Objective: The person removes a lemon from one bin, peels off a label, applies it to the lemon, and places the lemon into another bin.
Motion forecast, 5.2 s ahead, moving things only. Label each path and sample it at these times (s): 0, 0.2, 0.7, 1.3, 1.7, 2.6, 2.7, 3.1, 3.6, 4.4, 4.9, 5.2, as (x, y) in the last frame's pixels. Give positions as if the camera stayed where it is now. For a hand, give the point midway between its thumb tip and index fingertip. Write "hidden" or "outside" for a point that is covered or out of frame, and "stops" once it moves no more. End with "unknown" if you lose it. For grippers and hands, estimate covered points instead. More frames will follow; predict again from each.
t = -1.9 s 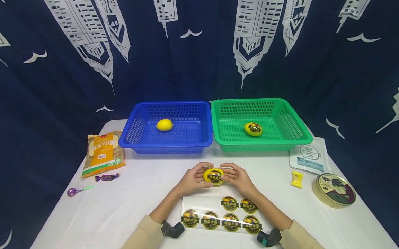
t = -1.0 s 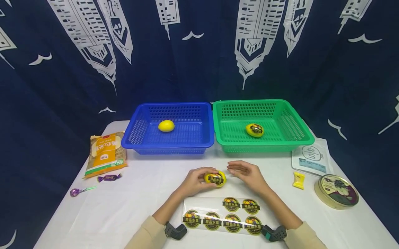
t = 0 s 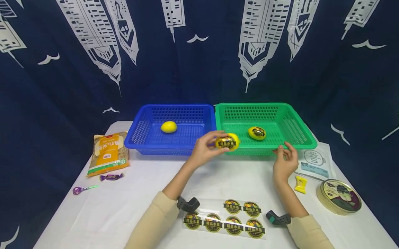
yellow lemon: (228, 142) (240, 120) (245, 111) (242, 117) (243, 124) (241, 129) stops
left hand: (231, 144) (244, 120) (253, 110) (250, 115) (250, 121) (248, 127) (248, 127) (245, 122) (222, 116) (147, 143) (152, 144) (151, 144)
right hand: (287, 144) (286, 144) (288, 145) (288, 145) (287, 145) (288, 145) (287, 145) (287, 145) (288, 144) (207, 104) (171, 109) (169, 115)

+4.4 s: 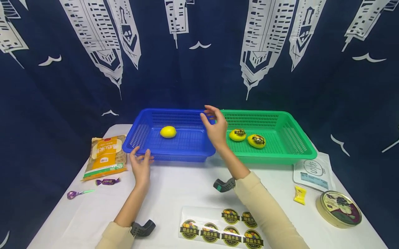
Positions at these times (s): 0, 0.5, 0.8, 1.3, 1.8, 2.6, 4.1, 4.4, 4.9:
yellow lemon: (168, 132) (168, 132) (168, 132) (167, 132) (167, 132) (175, 127) (215, 190) stops
left hand: (147, 147) (151, 149) (150, 148) (150, 148) (151, 148) (152, 149) (183, 170) (208, 203) (211, 207)
right hand: (208, 110) (172, 113) (169, 119) (166, 126) (168, 130) (179, 128) (220, 187) (233, 188) (234, 204)

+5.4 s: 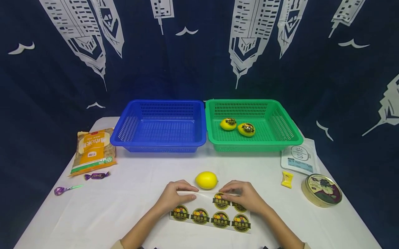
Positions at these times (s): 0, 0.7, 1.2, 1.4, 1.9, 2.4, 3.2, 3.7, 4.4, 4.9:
round black and gold fruit label: (221, 201) (223, 194) (217, 185) (212, 183) (208, 179) stops
left hand: (201, 194) (198, 186) (209, 179) (209, 180) (209, 179) (209, 180) (209, 180) (208, 180) (209, 180) (208, 174)
right hand: (225, 194) (230, 189) (223, 180) (218, 177) (214, 173) (212, 173) (212, 177) stops

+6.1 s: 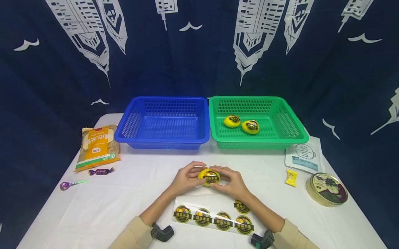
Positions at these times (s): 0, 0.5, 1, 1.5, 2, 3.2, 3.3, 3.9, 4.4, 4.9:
yellow lemon: (209, 177) (209, 177) (209, 177) (208, 178) (209, 179) (223, 138) (228, 127) (238, 126) (237, 129) (236, 130)
round black and gold fruit label: (211, 177) (210, 176) (208, 177) (208, 178) (209, 179) (224, 139) (229, 127) (240, 125) (239, 128) (239, 128)
left hand: (209, 174) (213, 177) (214, 178) (213, 179) (214, 179) (229, 140) (234, 126) (247, 125) (246, 127) (245, 128)
right hand: (215, 177) (215, 177) (216, 173) (217, 174) (219, 175) (277, 140) stops

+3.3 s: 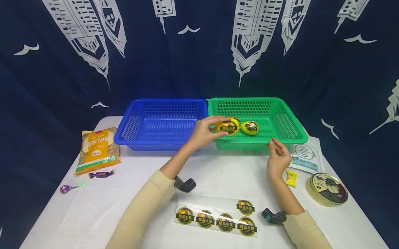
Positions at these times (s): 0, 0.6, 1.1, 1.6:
yellow lemon: (227, 128) (238, 127) (236, 130) (235, 131)
round black and gold fruit label: (228, 128) (239, 126) (239, 129) (238, 129)
left hand: (233, 127) (246, 126) (245, 128) (244, 129)

